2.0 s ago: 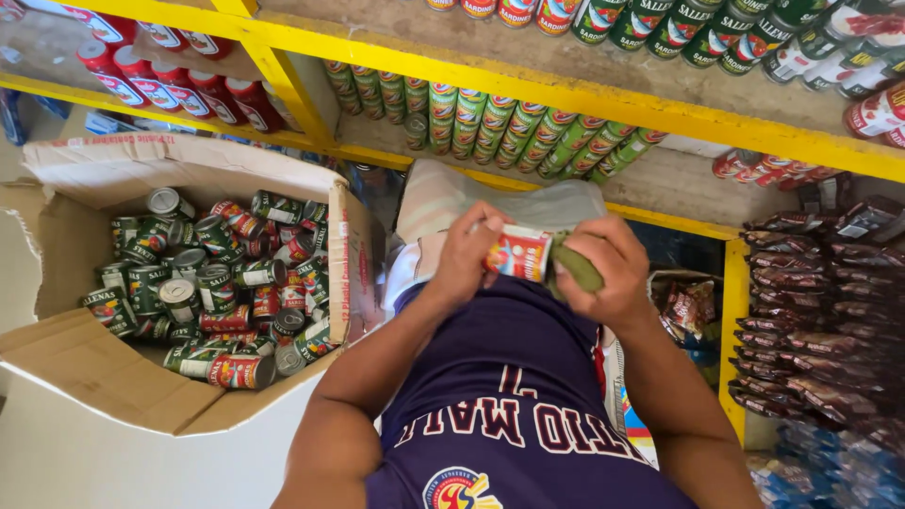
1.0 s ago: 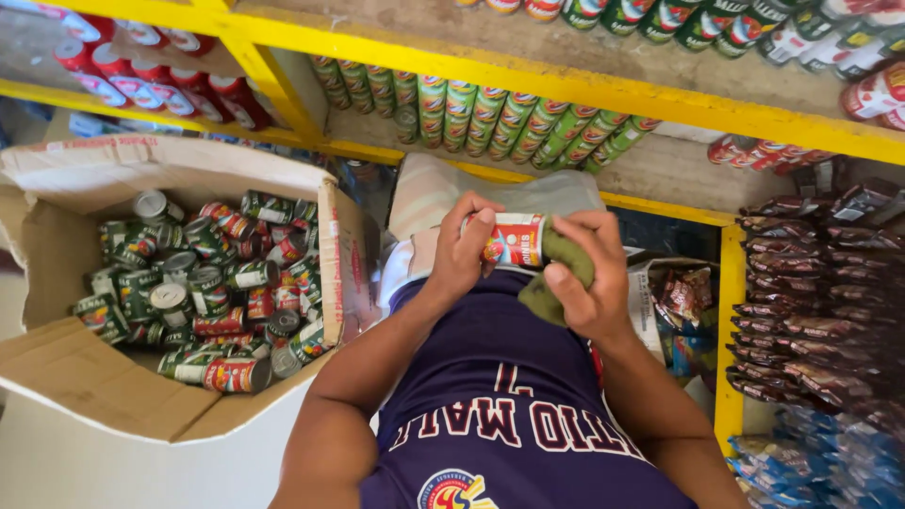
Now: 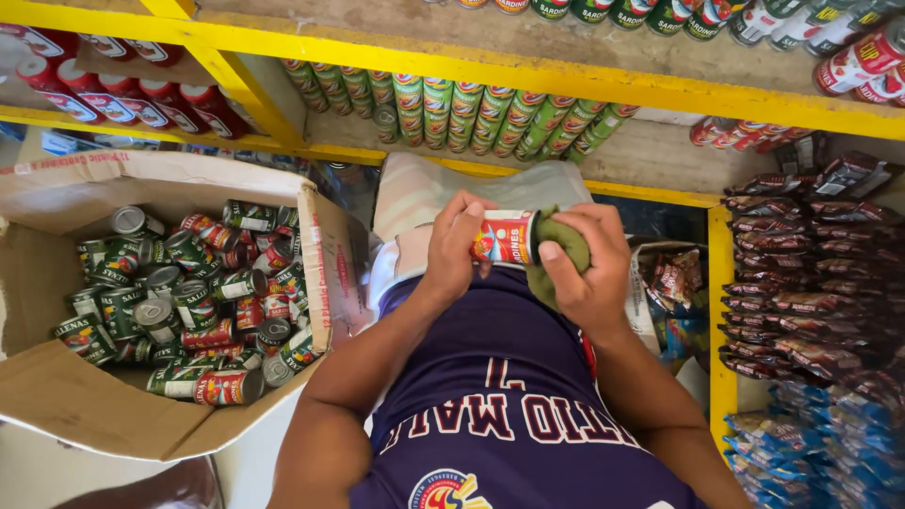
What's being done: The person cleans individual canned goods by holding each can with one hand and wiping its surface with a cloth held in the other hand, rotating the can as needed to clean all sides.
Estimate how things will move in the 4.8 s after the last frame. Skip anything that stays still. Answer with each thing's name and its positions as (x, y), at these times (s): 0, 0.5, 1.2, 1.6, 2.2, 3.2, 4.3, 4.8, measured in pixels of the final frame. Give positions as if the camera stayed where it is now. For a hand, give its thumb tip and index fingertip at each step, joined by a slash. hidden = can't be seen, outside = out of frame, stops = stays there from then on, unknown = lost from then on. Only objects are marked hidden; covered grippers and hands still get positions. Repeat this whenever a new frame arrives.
red sardine can: (503, 236) (488, 237) (493, 247) (485, 241) (492, 240) (492, 224) (502, 222) (471, 201)
olive green cloth: (557, 256) (546, 273) (544, 271) (533, 269) (529, 298) (587, 276) (618, 258) (599, 254)
left hand: (473, 202)/(491, 213) (458, 195)/(480, 210) (470, 205)/(488, 222) (462, 198)/(478, 216) (465, 198)/(483, 214) (454, 199)/(486, 198) (475, 235)/(479, 179) (434, 172)/(489, 171)
right hand: (547, 246)/(560, 220) (530, 286)/(536, 246) (529, 282)/(533, 241) (516, 281)/(520, 242) (516, 298)/(518, 258) (591, 277)/(574, 241) (642, 254)/(647, 210) (611, 251)/(619, 219)

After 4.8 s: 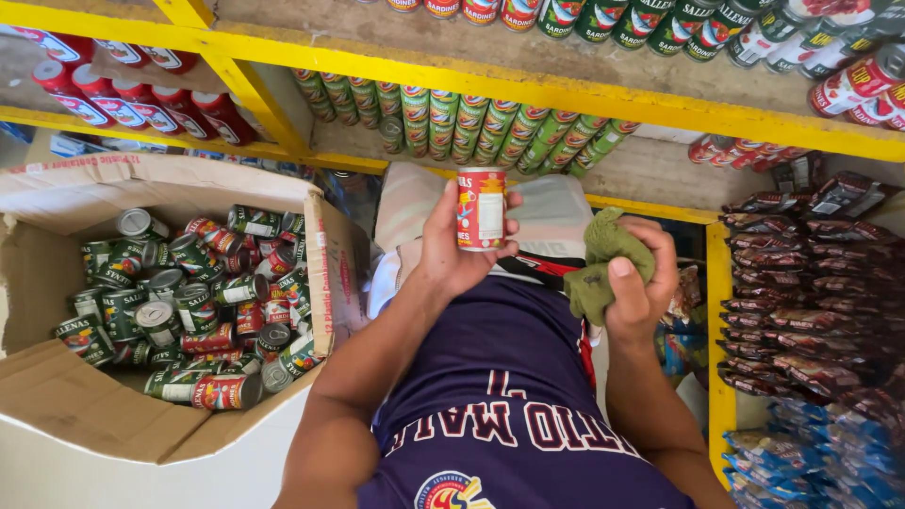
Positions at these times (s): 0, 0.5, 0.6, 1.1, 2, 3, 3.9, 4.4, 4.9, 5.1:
red sardine can: (481, 209) (495, 221) (495, 225) (510, 260) (517, 242) (532, 256) (494, 199) (507, 229) (478, 186) (497, 215)
olive green cloth: (607, 264) (602, 263) (603, 263) (545, 252) (578, 222) (567, 220) (534, 232) (539, 211) (514, 242) (510, 201)
left hand: (446, 180)/(499, 181) (464, 190)/(518, 198) (466, 193)/(518, 200) (493, 222)/(533, 225) (482, 204)/(538, 227) (531, 238)/(543, 216) (464, 168)/(515, 174) (487, 198)/(513, 181) (441, 157)/(478, 135) (494, 207)/(499, 169)
right hand: (619, 262)/(626, 231) (614, 262)/(622, 230) (614, 261)/(621, 229) (531, 295)/(546, 214) (573, 236)/(580, 182) (557, 217)/(589, 158) (535, 248)/(557, 193) (546, 210)/(547, 169) (513, 261)/(538, 200) (508, 216)/(533, 151)

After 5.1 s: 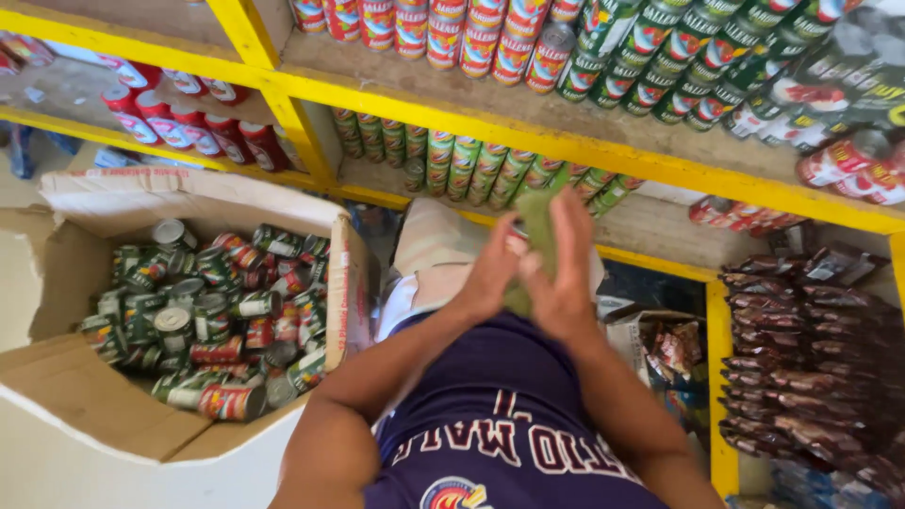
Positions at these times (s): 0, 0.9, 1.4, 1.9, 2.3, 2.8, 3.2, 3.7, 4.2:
red sardine can: (519, 254) (494, 226) (518, 257) (522, 258) (512, 236) (535, 277) (525, 258) (539, 296) (511, 237)
olive green cloth: (534, 240) (544, 256) (542, 238) (552, 225) (519, 288) (562, 223) (550, 248) (559, 261) (564, 266)
left hand: (517, 246)/(523, 213) (471, 194)/(516, 191) (508, 227)/(530, 210) (501, 230)/(531, 224) (488, 207)/(530, 207) (530, 245)/(559, 244) (511, 224)/(527, 235) (537, 270)/(560, 282) (484, 201)/(534, 201)
right hand: (532, 253)/(559, 198) (548, 273)/(569, 219) (544, 264)/(563, 208) (576, 214)/(570, 183) (524, 313)/(545, 261) (574, 229)/(578, 189) (548, 278)/(566, 222) (558, 246)/(534, 231) (581, 268)/(582, 232)

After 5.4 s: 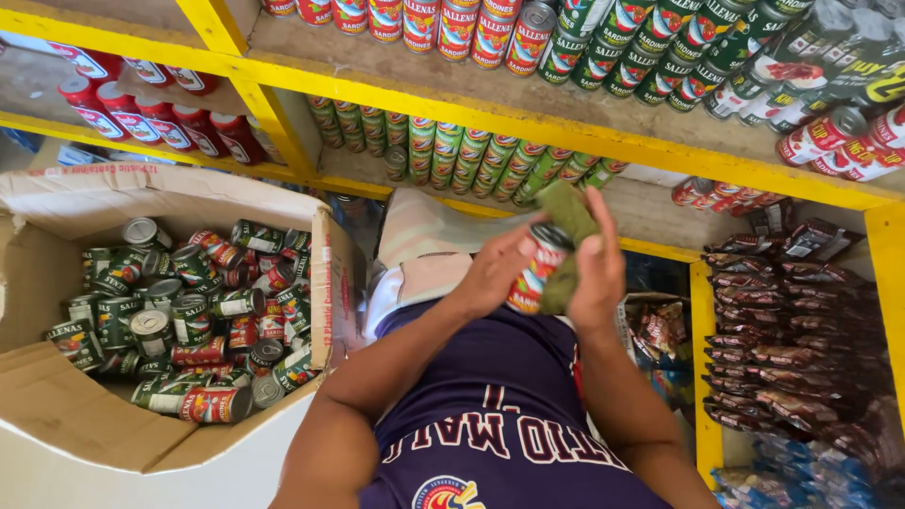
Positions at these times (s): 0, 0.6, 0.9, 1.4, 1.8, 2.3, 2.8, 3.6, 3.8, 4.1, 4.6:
red sardine can: (537, 269) (526, 264) (539, 276) (543, 285) (472, 167) (423, 134) (448, 203) (451, 224) (453, 222) (456, 228) (461, 229)
olive green cloth: (566, 238) (607, 254) (580, 279) (583, 283) (569, 160) (460, 115) (482, 206) (475, 230) (477, 228) (480, 234) (487, 236)
left hand: (524, 238)/(546, 216) (519, 268)/(547, 220) (553, 307)/(558, 236) (551, 317)/(560, 246) (452, 136)/(489, 125) (406, 110)/(445, 102) (446, 174)/(475, 192) (460, 204)/(480, 218) (463, 203)/(482, 217) (465, 206)/(483, 221) (469, 209)/(488, 224)
right hand: (592, 242)/(590, 195) (631, 248)/(625, 216) (577, 272)/(580, 244) (576, 269)/(577, 254) (598, 126)/(587, 118) (603, 197)/(603, 195) (546, 223)/(540, 244) unknown

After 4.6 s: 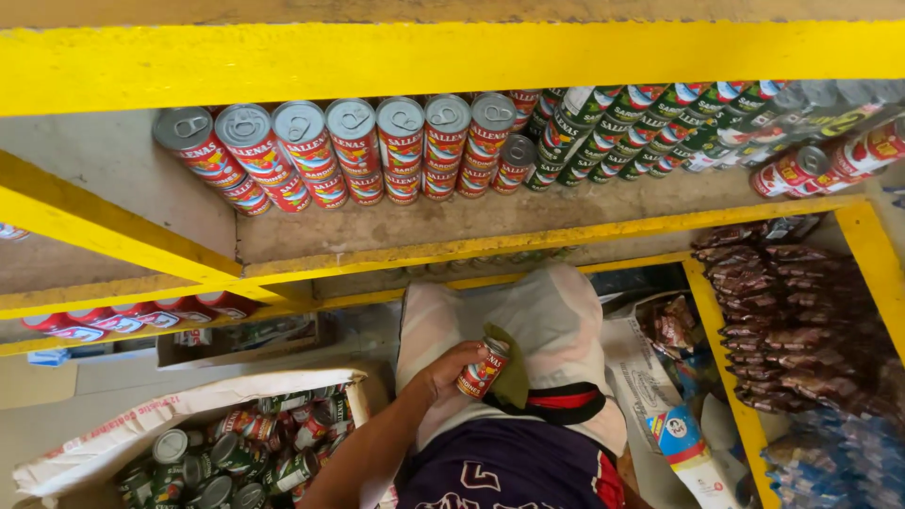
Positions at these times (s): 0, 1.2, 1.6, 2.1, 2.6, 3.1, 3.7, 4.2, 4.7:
red sardine can: (482, 368) (441, 408) (447, 498) outside outside outside (509, 431) (568, 405) (598, 449)
olive green cloth: (509, 369) (462, 388) (469, 463) outside (477, 505) (473, 491) (551, 413) (648, 457) (655, 388)
left hand: (485, 350)/(504, 350) (453, 400)/(453, 391) (451, 484)/(450, 471) outside outside/(437, 480) outside/(435, 467) (486, 417)/(512, 385) (531, 392)/(563, 360) (570, 430)/(593, 395)
right hand: (581, 497)/(585, 488) (601, 383)/(615, 364) (619, 405)/(622, 403) (643, 474)/(645, 474) (464, 392)/(455, 363) (415, 417)/(410, 415) (558, 408)/(537, 368) (646, 487)/(680, 414) (667, 378)/(665, 338)

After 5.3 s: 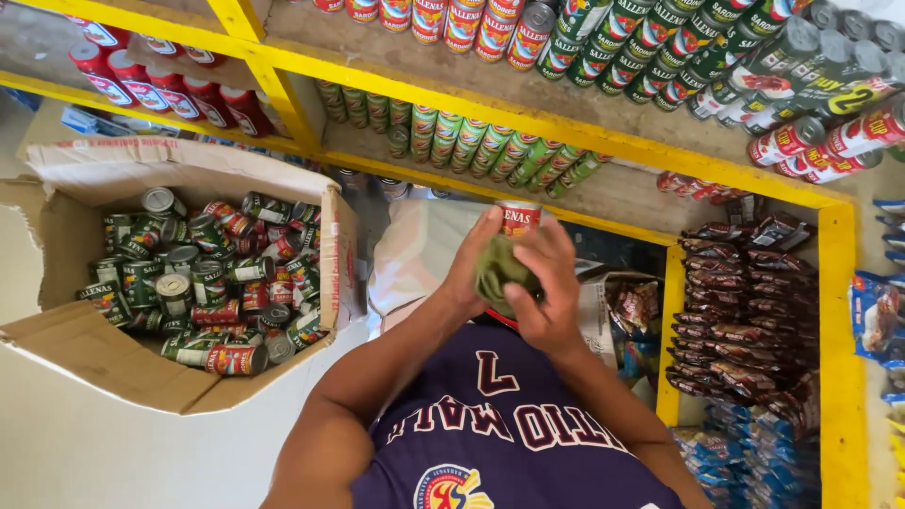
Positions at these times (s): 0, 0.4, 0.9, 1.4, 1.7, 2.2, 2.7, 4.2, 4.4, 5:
red sardine can: (515, 238) (518, 243) (514, 243) (521, 237) (534, 237) (528, 260) (530, 269) (560, 263) stops
olive green cloth: (501, 271) (560, 233) (535, 236) (530, 257) (533, 270) (545, 286) (556, 296) (594, 294) (602, 291) (600, 287)
left hand: (491, 209)/(523, 214) (498, 221)/(524, 212) (498, 229)/(524, 225) (514, 238)/(527, 211) (510, 234)/(517, 223) (500, 227)/(544, 248) (520, 234)/(537, 256) (506, 249)/(550, 274) (523, 265)/(548, 268) (516, 255)/(556, 282)
right hand: (507, 285)/(519, 248) (563, 226)/(565, 189) (572, 238)/(555, 188) (542, 244)/(560, 219) (535, 266)/(568, 202) (547, 290)/(546, 218) (566, 291)/(565, 224) (602, 294)/(599, 221) (611, 292)/(604, 219) (606, 285)/(598, 215)

